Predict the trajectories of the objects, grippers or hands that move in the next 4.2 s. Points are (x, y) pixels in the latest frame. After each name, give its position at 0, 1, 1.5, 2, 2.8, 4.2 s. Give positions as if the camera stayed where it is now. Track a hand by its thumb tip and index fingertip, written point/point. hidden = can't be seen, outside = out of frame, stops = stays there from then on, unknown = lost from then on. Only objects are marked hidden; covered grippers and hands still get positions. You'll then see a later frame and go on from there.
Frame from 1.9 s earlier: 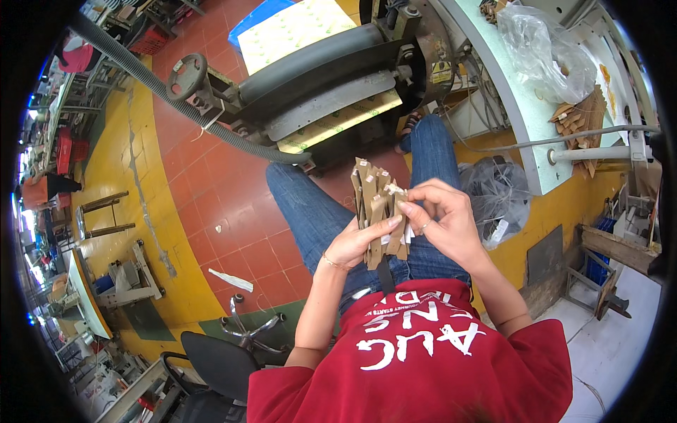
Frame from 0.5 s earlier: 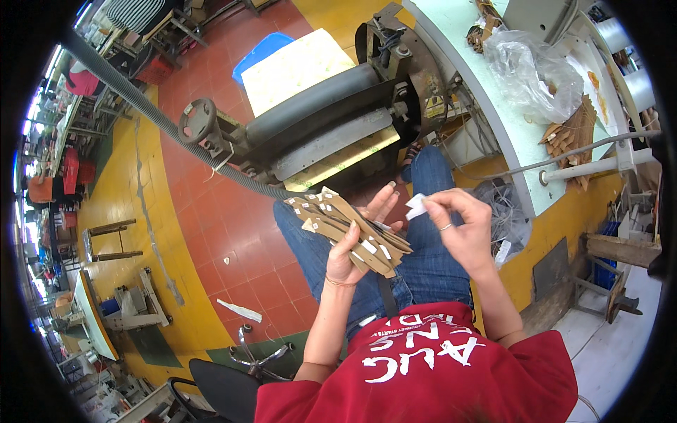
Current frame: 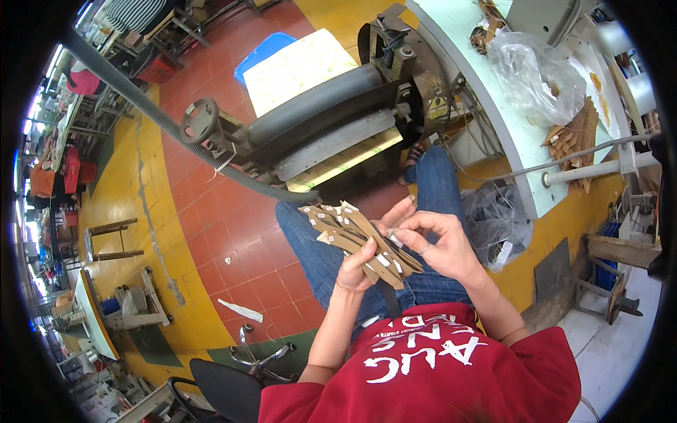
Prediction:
bundle of brown leather strips: (360, 241) (338, 233) (355, 242) (370, 240) (370, 239) (327, 236)
single brown leather strip: hidden hidden hidden (394, 241) (413, 241) (351, 210)
small white paper piece: (395, 239) (440, 186) hidden hidden hidden hidden
left hand: (371, 244)/(386, 232) (328, 224)/(334, 206) (363, 250)/(380, 219) (373, 251)/(406, 221) (383, 239)/(399, 220) (347, 219)/(340, 215)
right hand: (400, 235)/(397, 230) (458, 184)/(460, 182) (564, 84)/(566, 94) (463, 133)/(470, 102) (420, 215)/(423, 210) (408, 243)/(414, 240)

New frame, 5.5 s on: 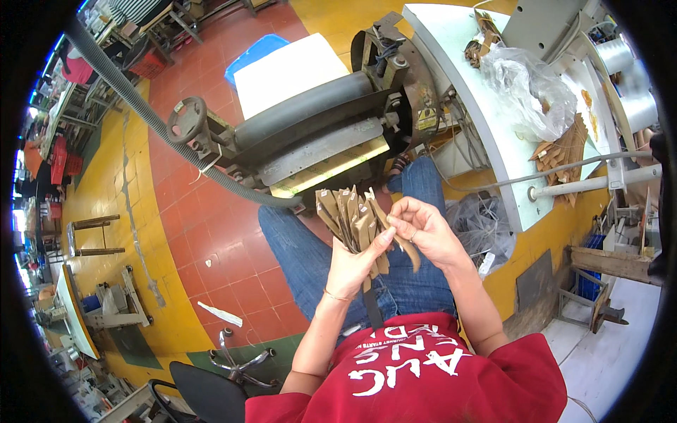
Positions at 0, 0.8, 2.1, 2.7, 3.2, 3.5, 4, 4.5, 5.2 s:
bundle of brown leather strips: (352, 226) (327, 226) (351, 225) (341, 232) (340, 239) (333, 240) (338, 235) (329, 239) (350, 253)
single brown leather strip: (394, 231) (375, 239) (385, 225) (380, 220) (386, 227) (387, 212) (381, 226) (392, 245) (391, 242)
left hand: (390, 231)/(383, 221) (365, 218)/(357, 218) (393, 232)/(383, 225) (384, 234)/(375, 226) (384, 238)/(377, 231) (377, 236)/(353, 217) (385, 242)/(369, 228) (378, 240)/(370, 238) (384, 251)/(366, 240)
right hand: (393, 222)/(392, 220) (385, 240)/(390, 235) (398, 234)/(401, 235) (422, 215)/(416, 221) (395, 244)/(386, 232) (408, 234)/(383, 235) (394, 247)/(384, 225) (396, 251)/(397, 235) (399, 246)/(391, 242)

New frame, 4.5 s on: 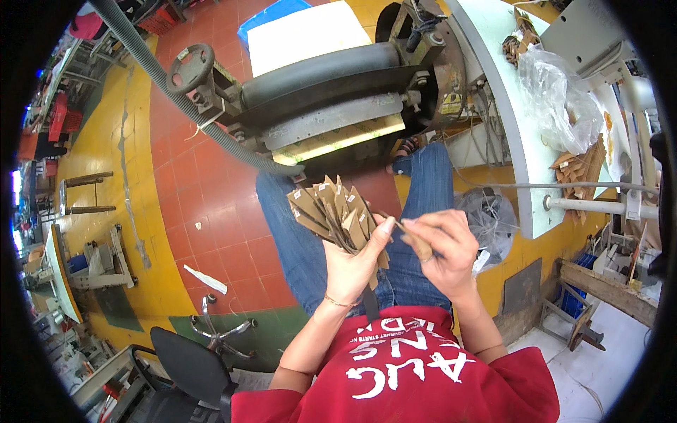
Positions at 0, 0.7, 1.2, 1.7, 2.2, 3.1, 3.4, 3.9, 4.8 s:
bundle of brown leather strips: (335, 217) (355, 235) (343, 227) (363, 205) (360, 197) (370, 216) (350, 210) (344, 215) (382, 207)
single brown leather strip: (404, 233) (403, 229) (405, 230) hidden hidden (433, 190) (511, 108) (534, 135) (541, 147)
left hand: (389, 225)/(380, 221) (393, 238)/(375, 223) (387, 236)/(383, 228) (394, 211)/(384, 195) (397, 205)/(383, 176) (423, 218)/(403, 199) (377, 207)/(372, 188) (367, 215)/(365, 201) (410, 215)/(410, 204)
right hand: (407, 239)/(412, 223) (412, 235)/(402, 228) (415, 231)/(402, 229) (417, 234)/(414, 219) (500, 261)/(512, 201) (456, 226)/(461, 215) (525, 144)/(526, 136) (537, 144)/(538, 134) unknown

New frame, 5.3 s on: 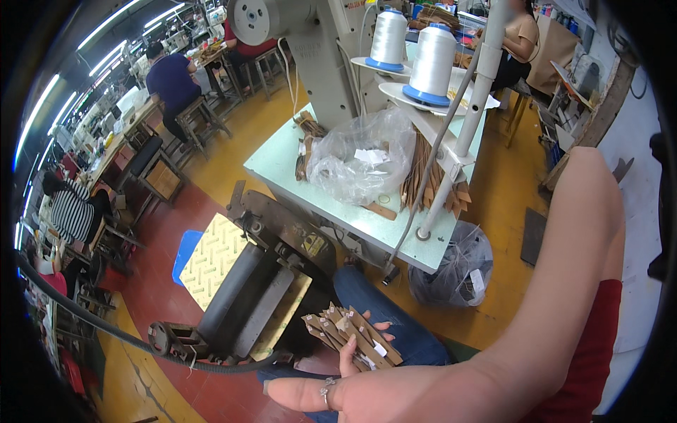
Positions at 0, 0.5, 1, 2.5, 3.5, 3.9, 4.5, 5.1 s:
bundle of brown leather strips: (353, 338) (338, 347) (336, 349) (303, 357) (296, 362) (296, 359) (309, 361) (384, 394)
small white paper piece: (380, 350) (365, 355) (362, 357) (330, 357) (336, 339) (360, 333) (348, 342) hidden
left hand: (351, 335)/(367, 315) (340, 347)/(350, 320) (335, 349)/(346, 321) (293, 358)/(304, 322) (305, 347)/(302, 343) (312, 347)/(309, 341) (306, 357)/(315, 329) (389, 403)/(411, 370)
right hand: outside outside (292, 418)/outside (309, 337)/(306, 325) (340, 332)/(347, 329) (350, 329)/(342, 324) (329, 353)/(325, 339) (364, 396)/(346, 393)

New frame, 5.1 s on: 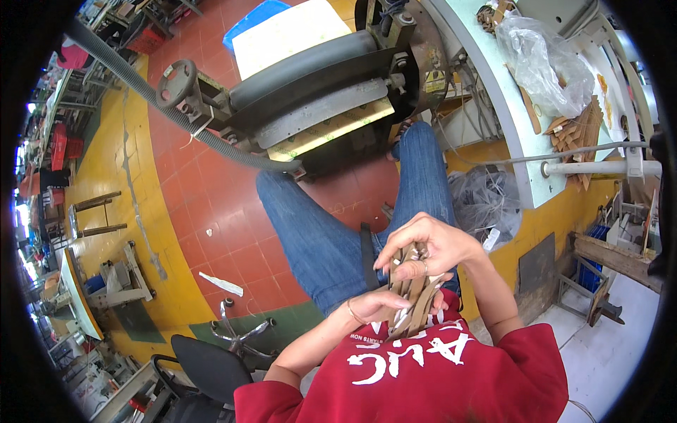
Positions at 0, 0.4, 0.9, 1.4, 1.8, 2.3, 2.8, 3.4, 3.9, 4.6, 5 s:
bundle of brown leather strips: (413, 291) (399, 274) (371, 249) (361, 245) (361, 245) (362, 245) (366, 245) (365, 245) (365, 242) (371, 236) (389, 267)
left hand: (408, 304)/(441, 279) (404, 290)/(431, 265) (373, 243)/(392, 219) (359, 237)/(381, 211) (361, 235)/(380, 213) (369, 234)/(379, 222) (367, 236)/(377, 223) (370, 243)/(385, 206) (368, 242)/(384, 202) (369, 228)/(391, 212) (377, 254)/(420, 252)
right hand: (400, 283)/(381, 264) (416, 215)/(396, 202) (383, 270)/(400, 214) (389, 260)/(394, 236) (394, 260)/(393, 234) (392, 254)/(393, 218) (396, 248)/(397, 229) (394, 257)/(396, 232) (395, 250)/(395, 225) (388, 255)/(393, 227) (400, 273)/(408, 234)

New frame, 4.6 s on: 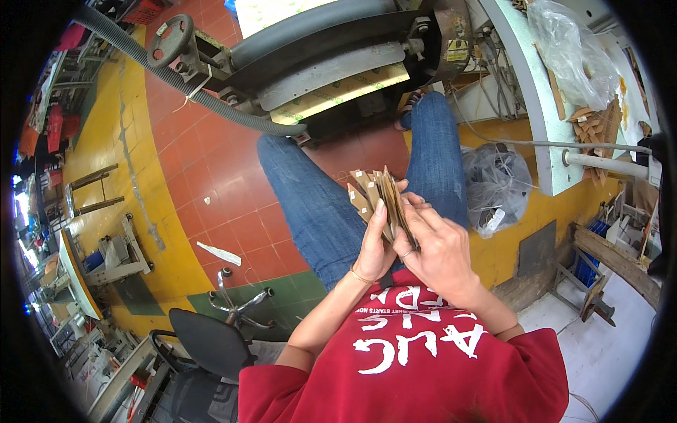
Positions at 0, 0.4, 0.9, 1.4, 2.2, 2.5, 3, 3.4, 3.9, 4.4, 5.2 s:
bundle of brown leather strips: (383, 209) (402, 244) (414, 247) (411, 260) (410, 256) (407, 255) (408, 252) (411, 270) (419, 253) (427, 260) (429, 264)
small white paper piece: hidden hidden hidden hidden (456, 246) (458, 243) (456, 246) (455, 238) (455, 228) hidden hidden
left hand: (382, 201)/(405, 184) (390, 230)/(433, 229) (414, 241)/(437, 249) (412, 276)/(432, 251) (400, 242)/(427, 237) (390, 237)/(424, 237) (400, 238)/(412, 237) (379, 212)/(395, 207) (410, 247)/(422, 237) (404, 251)/(422, 224) (416, 258)/(434, 228)
right hand: (401, 231)/(408, 201) (415, 253)/(425, 210) (432, 263)/(433, 230) (440, 278)/(438, 258) (420, 266)/(418, 216) (422, 258)/(425, 233) (421, 266)/(421, 235) (443, 278)/(443, 260) (424, 246)/(414, 199) (452, 262)/(446, 244) (446, 254)/(443, 237)

